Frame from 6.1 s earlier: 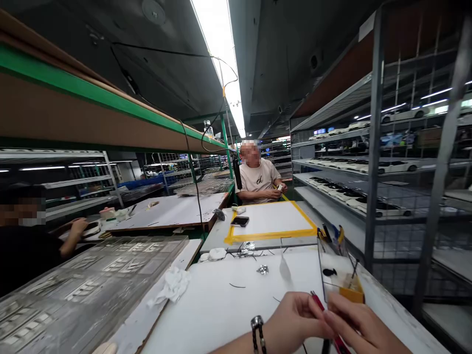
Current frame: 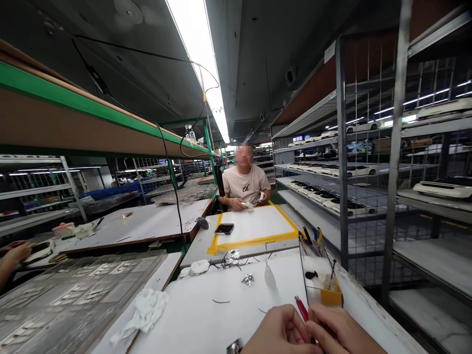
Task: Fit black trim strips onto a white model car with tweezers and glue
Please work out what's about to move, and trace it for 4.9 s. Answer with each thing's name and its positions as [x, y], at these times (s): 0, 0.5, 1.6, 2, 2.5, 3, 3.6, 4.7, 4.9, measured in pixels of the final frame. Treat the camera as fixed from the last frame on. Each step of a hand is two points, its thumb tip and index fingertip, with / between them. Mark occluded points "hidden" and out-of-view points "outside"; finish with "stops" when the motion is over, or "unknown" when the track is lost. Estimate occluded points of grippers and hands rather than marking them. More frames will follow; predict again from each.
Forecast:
red pen-shaped craft tool: [309, 325] [310, 325] [317, 337] [317, 339] [313, 331] [316, 337] [318, 340] stops
black tweezers: hidden hidden [310, 353] [309, 353] [310, 350] outside [311, 352] [316, 312] [315, 314]
left hand: outside/[303, 337] outside/[305, 338] [321, 351]/[305, 337] [316, 345]/[304, 333] [321, 348]/[304, 335] [321, 352]/[304, 337] [333, 352]/[308, 330] [312, 318]/[297, 301] [316, 326]/[301, 304]
right hand: [303, 319]/[316, 341] [304, 320]/[317, 342] [307, 322]/[326, 346] [307, 320]/[327, 345] [303, 320]/[321, 342] [306, 325]/[323, 349] [306, 313]/[319, 338] [303, 313]/[324, 332] [306, 316]/[326, 333]

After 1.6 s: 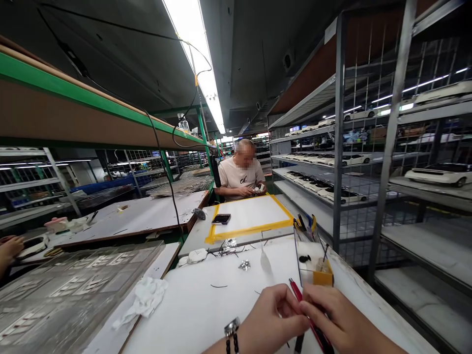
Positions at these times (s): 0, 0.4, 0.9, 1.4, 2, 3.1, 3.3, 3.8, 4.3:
black tweezers: [302, 329] [301, 330] [302, 327] [301, 332] [302, 329] [308, 293] [307, 295] [312, 299] [313, 294]
left hand: [312, 327]/[297, 315] [308, 322]/[296, 312] [312, 325]/[296, 313] [312, 327]/[296, 315] [323, 328]/[300, 310] [304, 298]/[290, 284] [308, 306]/[294, 287] [302, 310]/[299, 293] [302, 310]/[300, 284]
right hand: [299, 302]/[316, 322] [300, 300]/[318, 321] [295, 301]/[312, 319] [298, 305]/[314, 325] [299, 294]/[310, 315] [296, 294]/[316, 310] [299, 297]/[317, 311] [303, 297]/[317, 313] [301, 293]/[309, 307]

